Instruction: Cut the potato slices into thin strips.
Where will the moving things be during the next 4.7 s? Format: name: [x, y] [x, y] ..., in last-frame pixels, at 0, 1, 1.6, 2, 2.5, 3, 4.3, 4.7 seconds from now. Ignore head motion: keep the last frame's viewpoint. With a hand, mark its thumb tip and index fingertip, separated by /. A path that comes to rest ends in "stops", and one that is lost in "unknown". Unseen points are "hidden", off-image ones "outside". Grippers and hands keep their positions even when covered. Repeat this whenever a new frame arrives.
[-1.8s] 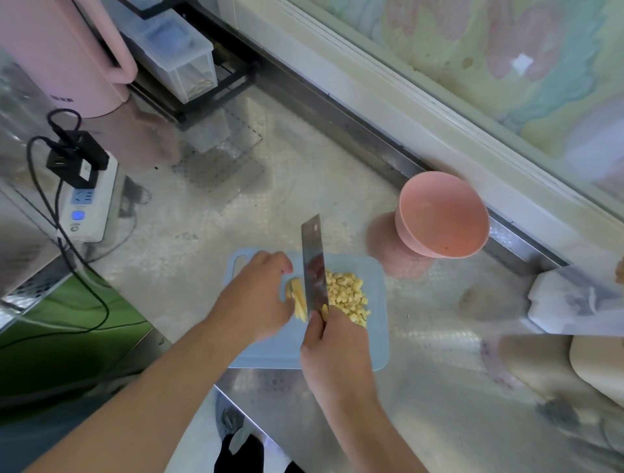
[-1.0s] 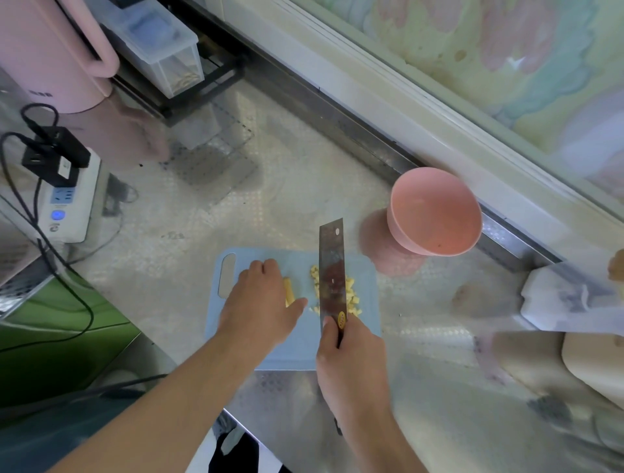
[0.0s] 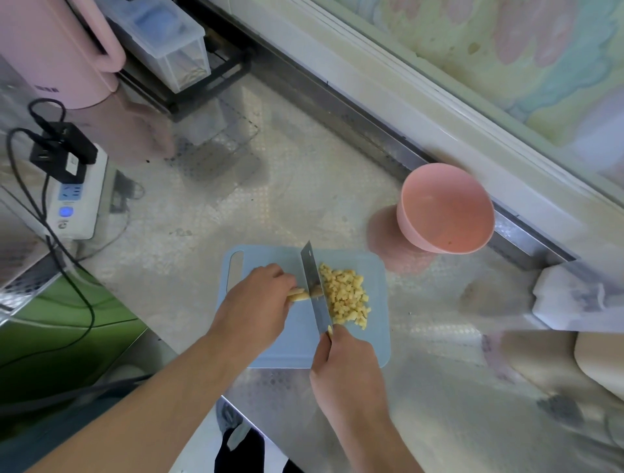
steel kitchen cleaver: [316, 291] [312, 288] [310, 279] [305, 276] [306, 281] [308, 275] [302, 278] [300, 291]
left hand: [295, 292]/[296, 286] [296, 291]/[300, 283] [293, 296]/[298, 287] [292, 297]/[300, 287] [292, 297]/[298, 289] [292, 294]/[293, 273] [283, 302]/[284, 303] [283, 299]/[283, 304]
right hand: [330, 336]/[329, 356] [325, 338]/[323, 352] [322, 329]/[318, 347] [318, 335]/[312, 339] [317, 333]/[314, 348] [319, 318]/[316, 336] [313, 325]/[311, 346] [311, 346]/[309, 358]

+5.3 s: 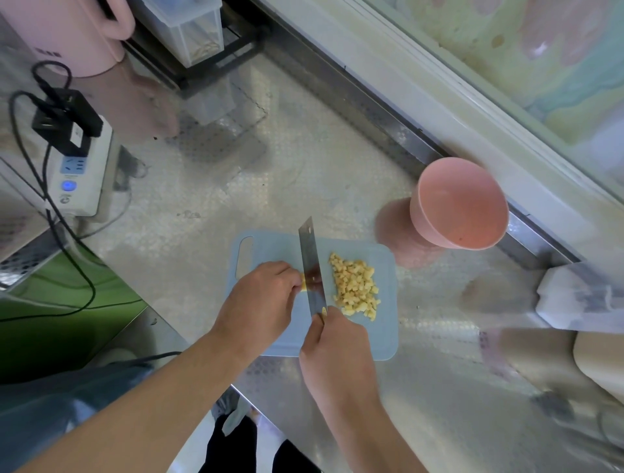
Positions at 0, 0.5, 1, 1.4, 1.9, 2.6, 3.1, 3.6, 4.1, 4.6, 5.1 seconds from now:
steel kitchen cleaver: [312, 268] [310, 280] [309, 265] [306, 279] [310, 271] [304, 275] [302, 274] [301, 271] [299, 280] [300, 270] [296, 277]
bunch of potato strips: [302, 283] [301, 283] [300, 282] [299, 283] [300, 284] [295, 282] [294, 282] [291, 282] stops
left hand: [293, 283]/[297, 289] [294, 284]/[295, 289] [287, 283]/[293, 291] [288, 282]/[290, 290] [291, 282]/[291, 288] [289, 283]/[288, 289] [282, 283]/[287, 284] [280, 283]/[283, 287] [278, 283]/[283, 287] [286, 281]/[282, 277] [282, 283]/[282, 283]
right hand: [323, 322]/[321, 338] [319, 333]/[317, 347] [321, 314]/[319, 334] [317, 334]/[316, 346] [321, 325]/[319, 341] [317, 326]/[316, 344] [314, 329]/[312, 340] [313, 323]/[311, 341] [311, 332]/[309, 347] [312, 315]/[311, 341] [308, 322]/[307, 347]

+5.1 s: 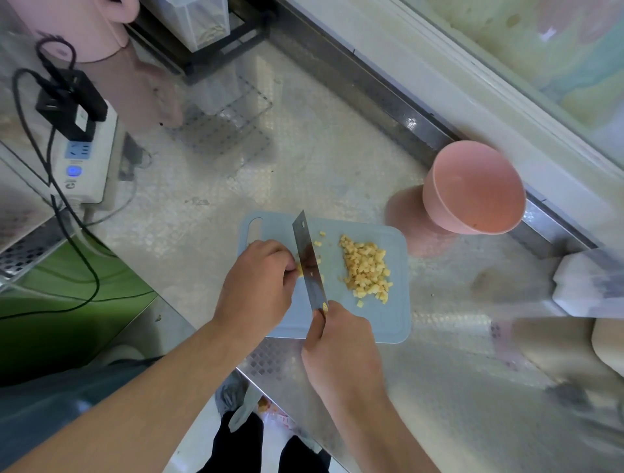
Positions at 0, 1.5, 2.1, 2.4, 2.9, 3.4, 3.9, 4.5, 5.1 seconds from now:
steel kitchen cleaver: [310, 262] [307, 265] [340, 270] [371, 272] [377, 267] [339, 266] [350, 269] [351, 295] [354, 306]
left hand: [294, 270]/[294, 270] [285, 266]/[289, 271] [312, 265]/[315, 271] [315, 262]/[319, 258] [298, 242]/[307, 233] [273, 242]/[287, 231] [282, 191]/[300, 186] [355, 238]/[361, 240] [372, 279]/[366, 269]
right hand: [322, 308]/[323, 333] [321, 314]/[323, 336] [349, 315]/[354, 343] [376, 314]/[386, 346] [382, 310]/[389, 340] [344, 307]/[346, 332] [372, 314]/[384, 310] [376, 328]/[380, 312] [374, 343]/[386, 320]

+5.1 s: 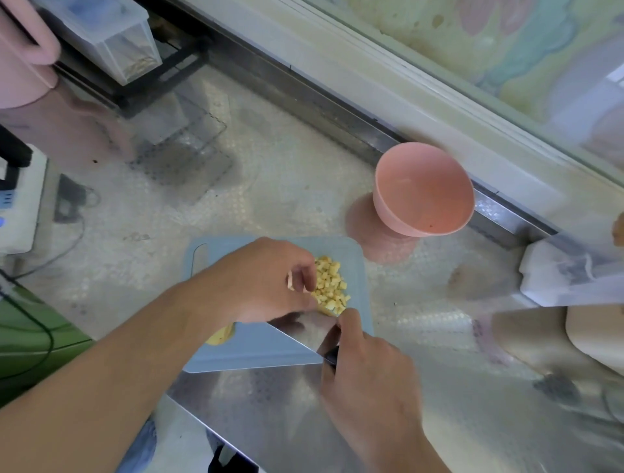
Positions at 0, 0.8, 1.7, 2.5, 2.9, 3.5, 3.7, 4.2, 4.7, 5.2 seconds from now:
steel kitchen cleaver: [303, 330] [303, 331] [267, 288] [258, 282] [254, 286] [252, 288] [255, 285] [248, 293] [280, 290] [299, 290]
left hand: [317, 299]/[311, 289] [319, 268]/[319, 273] [236, 278]/[238, 280] [234, 279]/[241, 282] [239, 281]/[241, 282] [235, 282]/[240, 283] [231, 281]/[239, 282] [236, 283]/[242, 282] [223, 254]/[237, 253] [232, 269]/[245, 266]
right hand: [329, 366]/[336, 341] [328, 385]/[345, 353] [282, 340]/[287, 356] [278, 342]/[270, 344] [277, 349]/[267, 345] [274, 356]/[263, 353] [276, 350]/[265, 352] [268, 358]/[260, 359] [294, 347]/[293, 361] [317, 348]/[320, 364]

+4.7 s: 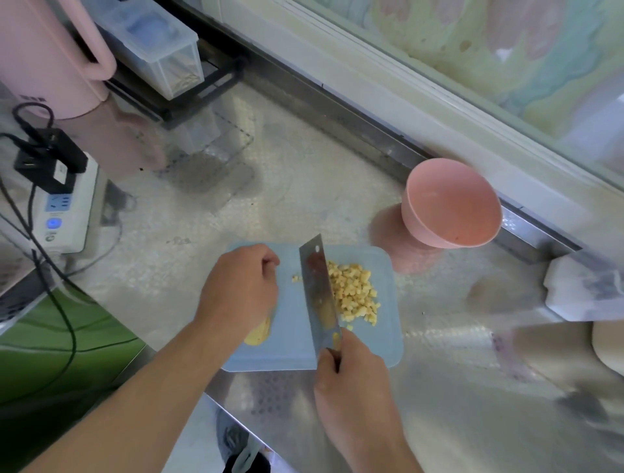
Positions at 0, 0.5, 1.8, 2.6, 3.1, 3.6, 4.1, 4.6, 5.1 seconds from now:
steel kitchen cleaver: [320, 295] [338, 295] [337, 308] [300, 293] [304, 288] [301, 289] [303, 290] [310, 287] [301, 290]
oval potato slice: [258, 332] [258, 332] [258, 332] [264, 314] [285, 310] stops
left hand: [263, 259]/[275, 259] [270, 274]/[283, 271] [292, 226]/[302, 247] [272, 323]/[264, 283] [300, 321]/[269, 281] [284, 310]/[267, 275] [279, 312]/[277, 292] [283, 311]/[283, 290] [283, 311]/[283, 292]
right hand: [333, 350]/[333, 363] [355, 352]/[360, 367] [368, 348]/[375, 349] [321, 340]/[333, 363] [321, 339]/[323, 356] [315, 339]/[307, 353] [309, 345]/[306, 342] [323, 348]/[317, 344] [319, 354]/[313, 356]

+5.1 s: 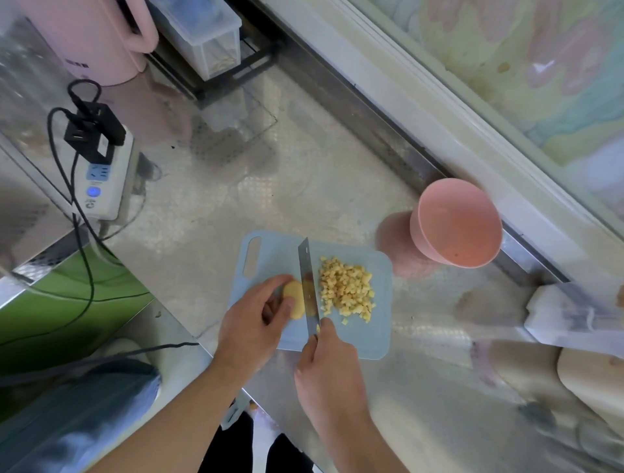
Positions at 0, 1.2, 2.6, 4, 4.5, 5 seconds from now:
steel kitchen cleaver: [309, 286] [309, 278] [302, 275] [305, 275] [296, 285] [294, 279]
left hand: [290, 300]/[292, 283] [290, 302]/[291, 285] [288, 302]/[288, 287] [286, 301]/[284, 294] stops
right hand: [317, 343]/[312, 344] [318, 334]/[312, 333] [311, 331]/[307, 327] [314, 329]/[312, 339] [306, 341]/[301, 344] [301, 335]/[299, 336]

